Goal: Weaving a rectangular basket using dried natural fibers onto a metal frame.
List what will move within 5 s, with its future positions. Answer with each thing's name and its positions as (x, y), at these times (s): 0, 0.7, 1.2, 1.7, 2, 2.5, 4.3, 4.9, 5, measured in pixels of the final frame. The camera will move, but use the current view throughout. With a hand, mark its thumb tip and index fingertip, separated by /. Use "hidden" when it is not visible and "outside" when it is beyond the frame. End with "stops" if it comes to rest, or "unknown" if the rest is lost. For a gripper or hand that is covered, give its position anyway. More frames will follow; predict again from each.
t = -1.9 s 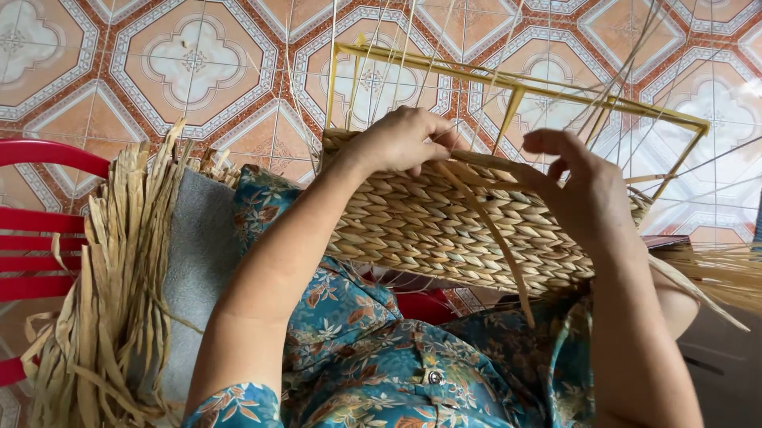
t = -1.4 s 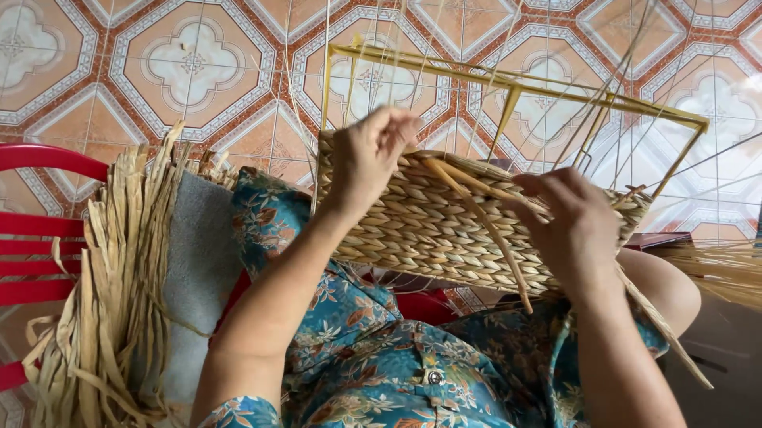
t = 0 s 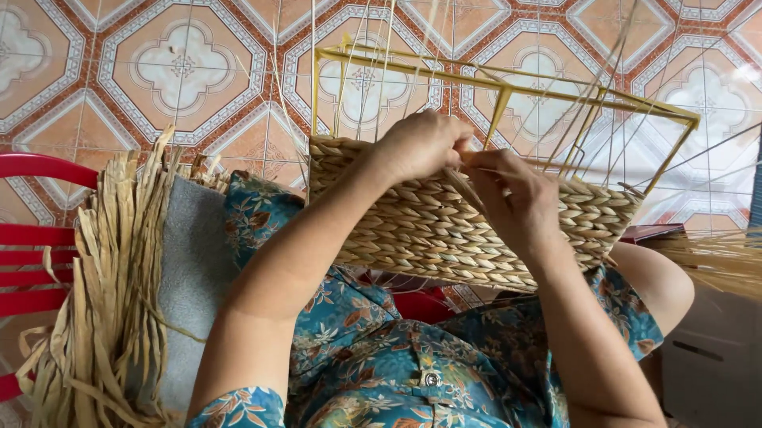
long dried fiber weaving strand: (482, 160) (515, 233) (528, 246) (613, 91) (608, 86) (493, 115) (606, 220) (628, 254) (643, 239)
left hand: (461, 156)/(459, 153) (438, 158)/(439, 140) (473, 154)/(471, 152) (468, 182)/(455, 173) (471, 141)/(472, 142) (476, 161)/(479, 158) unknown
right hand: (483, 168)/(481, 160) (504, 198)/(510, 192) (497, 224)/(509, 217) (464, 172)/(463, 153) (514, 137)/(515, 108) (533, 158)/(523, 147) (639, 214)/(619, 205) (574, 248)/(554, 253) (621, 224)/(587, 226)

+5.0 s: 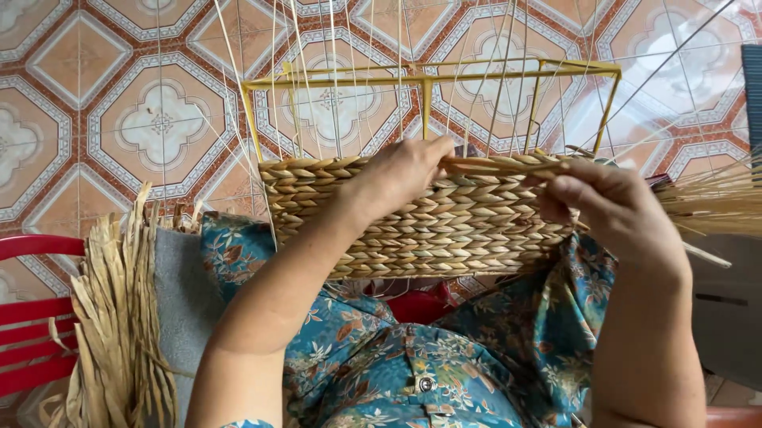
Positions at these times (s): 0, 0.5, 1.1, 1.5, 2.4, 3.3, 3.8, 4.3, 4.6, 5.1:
long dried fiber weaving strand: (583, 190) (577, 177) (587, 211) (582, 223) (579, 165) (575, 184) (593, 191) (595, 204) (422, 195) (522, 200)
left hand: (437, 164)/(445, 157) (434, 163)/(437, 152) (454, 154)/(466, 143) (448, 149)/(453, 142) (453, 147)/(451, 148) (453, 131)/(456, 134) (479, 170)/(481, 150) (467, 151)/(471, 147) (470, 151)/(471, 145) (458, 124)/(459, 112)
right hand: (557, 180)/(531, 189) (457, 149)/(456, 121) (489, 170)/(503, 148) (496, 203)/(501, 182) (539, 132)/(508, 136) (539, 174)/(554, 169) (515, 177)/(525, 168) (494, 143)/(493, 134) (488, 152)/(494, 141) (517, 162)/(521, 156)

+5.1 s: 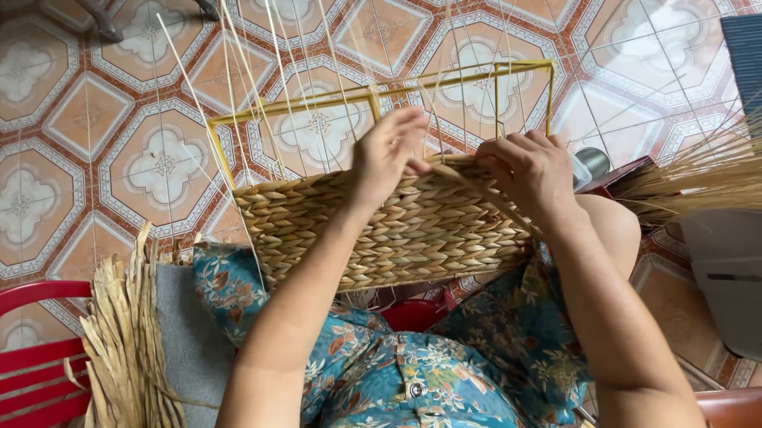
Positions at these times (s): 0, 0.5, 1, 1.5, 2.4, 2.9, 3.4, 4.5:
woven basket on yellow metal frame: (391, 196) (388, 204) (383, 200) (383, 201) (382, 205) (371, 206) (385, 202) (374, 208)
long dried fiber weaving strand: (494, 200) (533, 176) (347, 221) (600, 160) (587, 180) (553, 175) (580, 206) (581, 212)
left hand: (419, 135)/(421, 123) (457, 177)/(462, 149) (444, 167)/(442, 162) (450, 167)/(451, 166) (455, 167)/(454, 133) (462, 163)/(454, 163) (469, 159)/(466, 158) (474, 161)/(477, 159)
right hand: (484, 164)/(487, 157) (504, 197)/(505, 179) (447, 149)/(456, 130) (481, 158)/(479, 140) (476, 200)/(495, 180) (486, 166)/(487, 153) (496, 163)/(493, 159) (498, 168)/(495, 155)

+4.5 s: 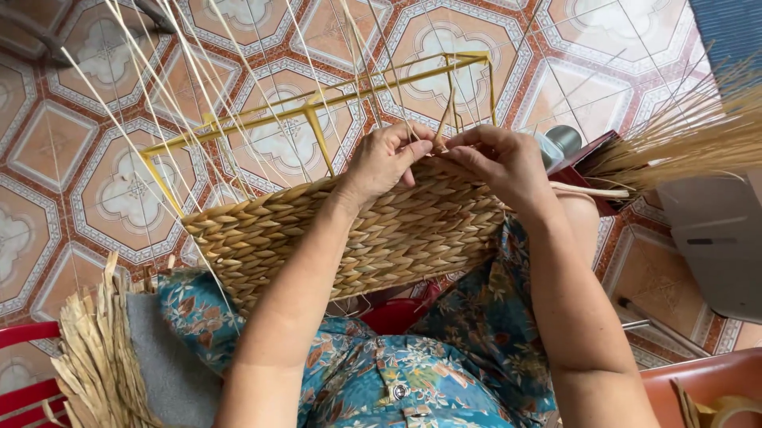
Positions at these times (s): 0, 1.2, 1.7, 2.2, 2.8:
woven basket on yellow metal frame: (337, 204) hidden hidden (385, 139) (349, 190)
dried fiber strand: hidden hidden hidden (69, 333) (187, 231)
left hand: (432, 145)/(435, 143) (68, 384)/(56, 381) (111, 373)/(95, 380) (74, 343)/(63, 340) (194, 246)/(212, 241)

